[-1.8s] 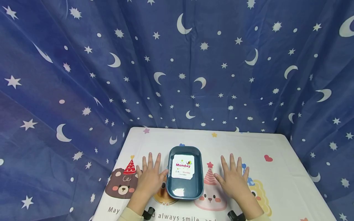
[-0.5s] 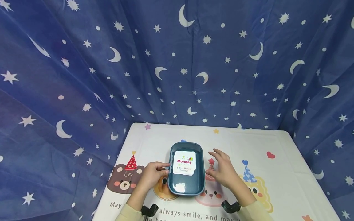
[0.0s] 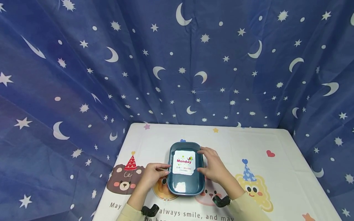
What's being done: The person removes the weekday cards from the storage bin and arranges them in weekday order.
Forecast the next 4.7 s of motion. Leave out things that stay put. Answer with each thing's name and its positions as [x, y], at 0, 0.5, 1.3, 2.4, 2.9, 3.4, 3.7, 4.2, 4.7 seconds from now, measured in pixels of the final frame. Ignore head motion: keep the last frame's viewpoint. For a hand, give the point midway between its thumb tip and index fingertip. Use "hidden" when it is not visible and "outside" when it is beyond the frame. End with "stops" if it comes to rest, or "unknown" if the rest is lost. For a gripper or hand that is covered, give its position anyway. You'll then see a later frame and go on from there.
right hand: [197, 161] [187, 160] [181, 162] [179, 163] [180, 163] [179, 163] [179, 163] [179, 161] [179, 159]

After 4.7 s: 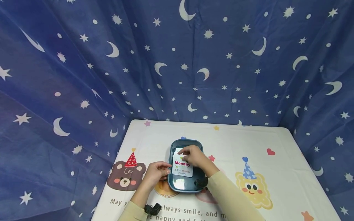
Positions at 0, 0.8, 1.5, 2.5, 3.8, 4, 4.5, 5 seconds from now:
white Monday card: [183, 165] [195, 156] [212, 153] [216, 152] stops
right hand: [180, 157] [194, 147] [212, 143] [214, 144] [215, 142] [218, 142] [223, 139] [213, 137]

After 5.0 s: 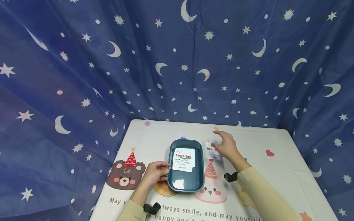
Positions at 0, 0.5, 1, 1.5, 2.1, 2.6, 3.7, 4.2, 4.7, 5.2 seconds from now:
right hand: [213, 138] [201, 141] [188, 149] [180, 153] [179, 155] [179, 156] [180, 154] [182, 151] [181, 150] [184, 147]

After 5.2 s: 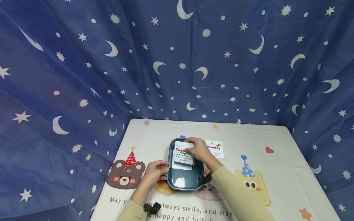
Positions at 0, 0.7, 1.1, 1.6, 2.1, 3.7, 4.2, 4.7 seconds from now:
white Tuesday card: [183, 153] [194, 150] [204, 150] [214, 149] [224, 149] [234, 150] stops
right hand: [183, 146] [195, 144] [206, 143] [216, 142] [226, 141] [235, 144] stops

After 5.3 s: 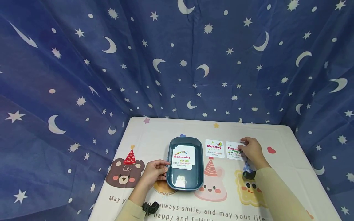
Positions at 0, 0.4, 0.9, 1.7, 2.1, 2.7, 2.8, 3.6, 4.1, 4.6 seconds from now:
right hand: [240, 144] [235, 143] [225, 141] [206, 143] [199, 145] [185, 147] [184, 148] [178, 154] stops

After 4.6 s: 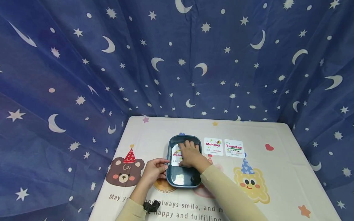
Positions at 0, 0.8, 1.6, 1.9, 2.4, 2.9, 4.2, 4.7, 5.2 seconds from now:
white Wednesday card: [182, 156] [182, 156] [181, 156] [182, 155] [181, 152] [183, 150] [206, 147] [220, 150] [234, 150]
right hand: [178, 154] [177, 154] [178, 150] [178, 147] [179, 144] [182, 141] [207, 139] [220, 141] [234, 141]

